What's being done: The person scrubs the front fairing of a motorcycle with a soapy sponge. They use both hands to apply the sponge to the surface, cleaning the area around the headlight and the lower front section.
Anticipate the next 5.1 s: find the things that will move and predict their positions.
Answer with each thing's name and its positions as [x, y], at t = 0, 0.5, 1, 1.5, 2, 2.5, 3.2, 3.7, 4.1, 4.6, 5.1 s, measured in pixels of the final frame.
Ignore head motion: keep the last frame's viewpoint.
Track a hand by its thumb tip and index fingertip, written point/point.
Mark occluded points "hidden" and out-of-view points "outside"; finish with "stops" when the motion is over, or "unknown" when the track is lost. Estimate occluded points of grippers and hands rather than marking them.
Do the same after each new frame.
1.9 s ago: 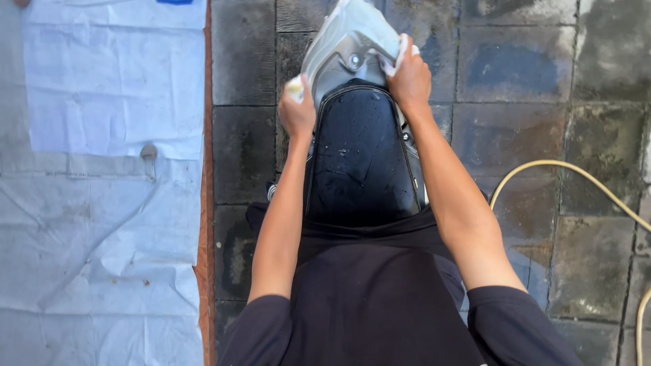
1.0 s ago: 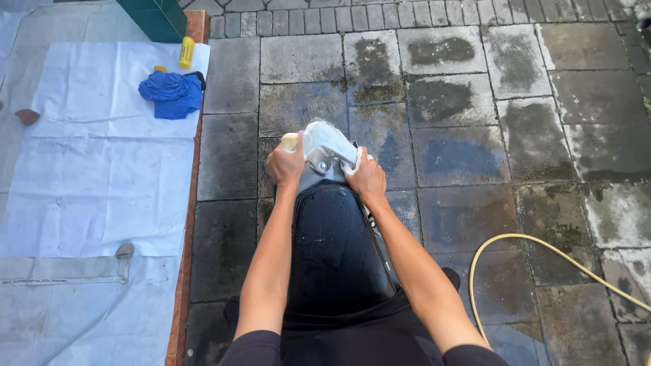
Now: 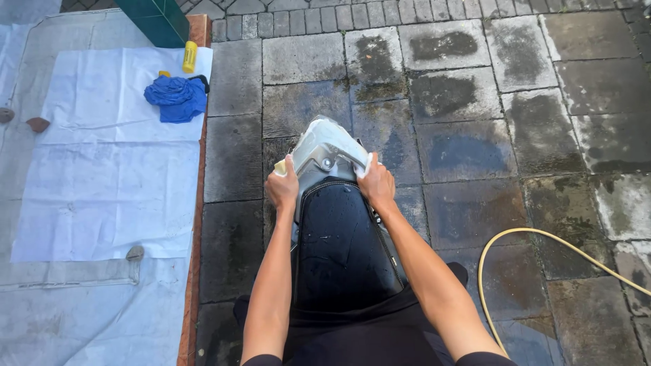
soapy yellow sponge: [281, 168] [268, 206] [305, 138] [319, 126] [289, 169] [298, 141] [351, 143] [357, 145] [321, 118] [357, 144] [386, 181]
left hand: [291, 156]/[291, 177] [276, 198]/[283, 211] [318, 133]/[303, 138] [324, 129]/[316, 116] [298, 176]/[281, 158] [307, 165]/[284, 134] [312, 171]/[296, 149] [288, 152]/[283, 164] [307, 125]/[309, 137] [289, 146]/[294, 151] [272, 186]/[286, 194]
right hand: [357, 167]/[371, 160] [355, 168]/[368, 161] [351, 172]/[366, 168] [353, 163]/[368, 162] [353, 156]/[370, 157] [299, 162]/[288, 143] [347, 151]/[357, 135] [341, 140]/[358, 142] [311, 123]/[328, 118] [350, 141]/[355, 142] [381, 174]/[379, 177]

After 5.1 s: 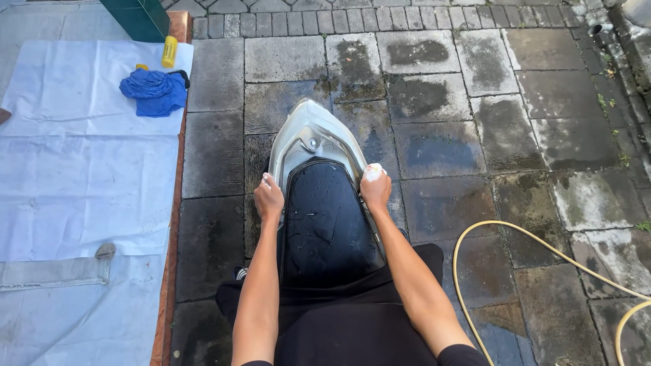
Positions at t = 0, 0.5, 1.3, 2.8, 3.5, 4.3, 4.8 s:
soapy yellow sponge: [373, 173] [355, 144] [358, 137] [328, 124] [365, 151] [366, 158] [329, 116]
left hand: [266, 176]/[279, 186] [285, 147]/[288, 155] [281, 160]/[289, 171] [309, 110]/[312, 132] [278, 167]/[286, 177] [270, 164]/[281, 173] [307, 113]/[306, 124]
right hand: [369, 166]/[366, 170] [349, 138]/[354, 144] [352, 134]/[355, 143] [322, 117]/[332, 124] [358, 143]/[360, 155] [362, 150]/[363, 161] [323, 111]/[332, 121]

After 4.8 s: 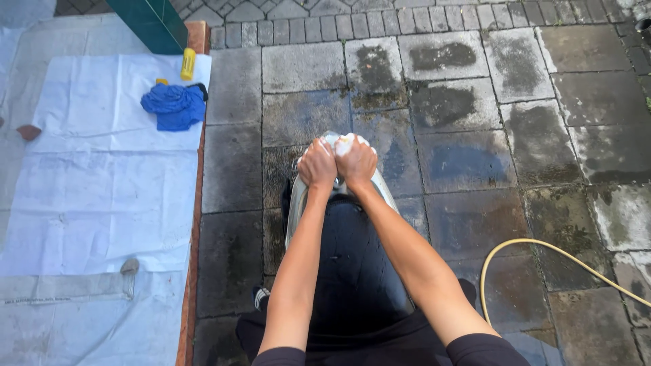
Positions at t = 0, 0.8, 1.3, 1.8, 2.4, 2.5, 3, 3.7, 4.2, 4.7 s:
soapy yellow sponge: [345, 143] [379, 177] [387, 184] [347, 150] [350, 150] [362, 159] [376, 177] [341, 140] [390, 172] [396, 179]
left hand: [322, 140]/[321, 150] [288, 190]/[296, 200] [280, 195]/[292, 204] [305, 147]/[308, 159] [299, 157]/[302, 166] [288, 172]/[293, 180] [278, 181]/[287, 189] [319, 144]/[317, 152] [292, 185]/[298, 193] [293, 193]/[304, 202]
right hand: [339, 139]/[348, 148] [374, 176]/[376, 163] [374, 177]/[380, 181] [341, 143]/[350, 154] [343, 144]/[353, 150] [354, 154]/[363, 160] [372, 171]/[375, 178] [337, 135]/[346, 141] [385, 166]/[385, 172] [394, 173]/[393, 180]

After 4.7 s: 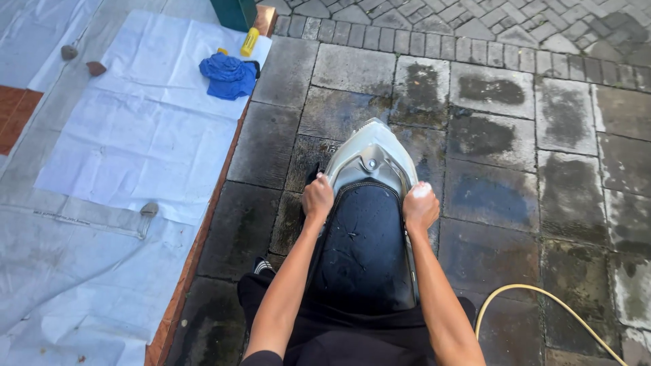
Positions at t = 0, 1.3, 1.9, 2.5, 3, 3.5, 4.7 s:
soapy yellow sponge: [421, 190] [430, 179] [421, 162] [396, 137] [424, 159] [423, 178] [419, 155]
left hand: [324, 176]/[330, 189] [326, 161]/[332, 172] [339, 145]/[341, 153] [360, 127]/[357, 137] [331, 165]/[336, 176] [324, 156]/[330, 166] [329, 165]/[337, 181]
right hand: [421, 183]/[418, 191] [428, 171]/[420, 181] [419, 156]/[416, 161] [393, 127]/[397, 137] [420, 152]/[418, 161] [421, 171]/[417, 181] [417, 148]/[415, 159]

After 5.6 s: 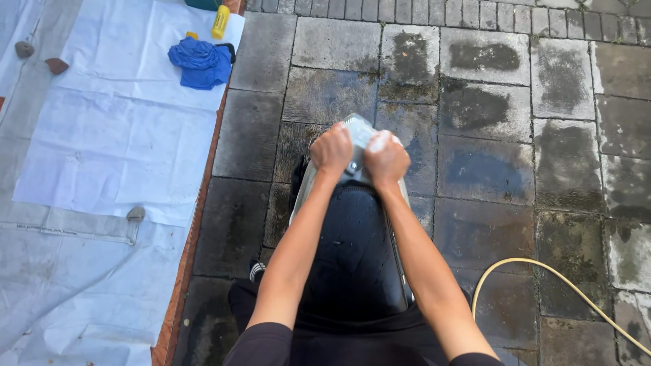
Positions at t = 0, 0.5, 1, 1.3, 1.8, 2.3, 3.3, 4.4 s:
soapy yellow sponge: [378, 142] [382, 142] [416, 174] [418, 176] [408, 180] [364, 119] [410, 183] [365, 112]
left hand: [343, 125]/[344, 138] [337, 139]/[335, 147] [311, 168]/[318, 178] [299, 168]/[310, 178] [300, 154]/[313, 170] [343, 117]/[341, 129] [297, 176]/[309, 184] [346, 114]/[346, 127]
right hand: [377, 138]/[379, 145] [378, 135]/[382, 144] [413, 167]/[408, 174] [411, 168]/[407, 175] [406, 172]/[404, 181] [363, 112]/[367, 121] [407, 177]/[404, 179] [353, 109]/[369, 110]

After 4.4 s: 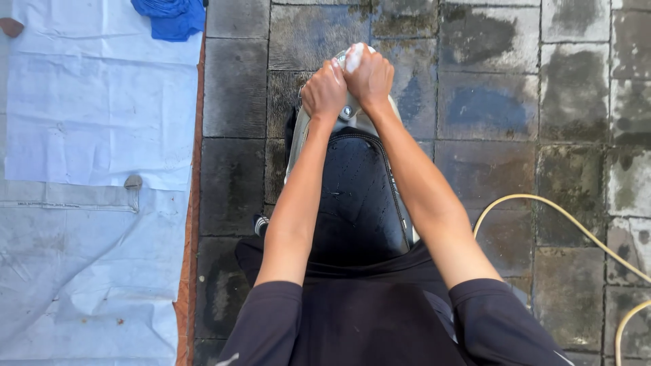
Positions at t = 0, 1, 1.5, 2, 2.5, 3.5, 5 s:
soapy yellow sponge: [355, 57] [417, 133] [403, 108] [331, 60] [408, 112] [358, 64] [352, 36]
left hand: [333, 62]/[335, 77] [295, 106]/[304, 115] [297, 111]/[306, 122] [303, 115]/[307, 127] [302, 116]/[309, 126] [296, 121]/[309, 132] [365, 32]/[352, 45]
right hand: [340, 55]/[359, 54] [401, 130]/[406, 123] [398, 103]/[404, 99] [318, 64]/[319, 62] [408, 105]/[410, 102] [340, 69]/[348, 51] [399, 88]/[400, 100]

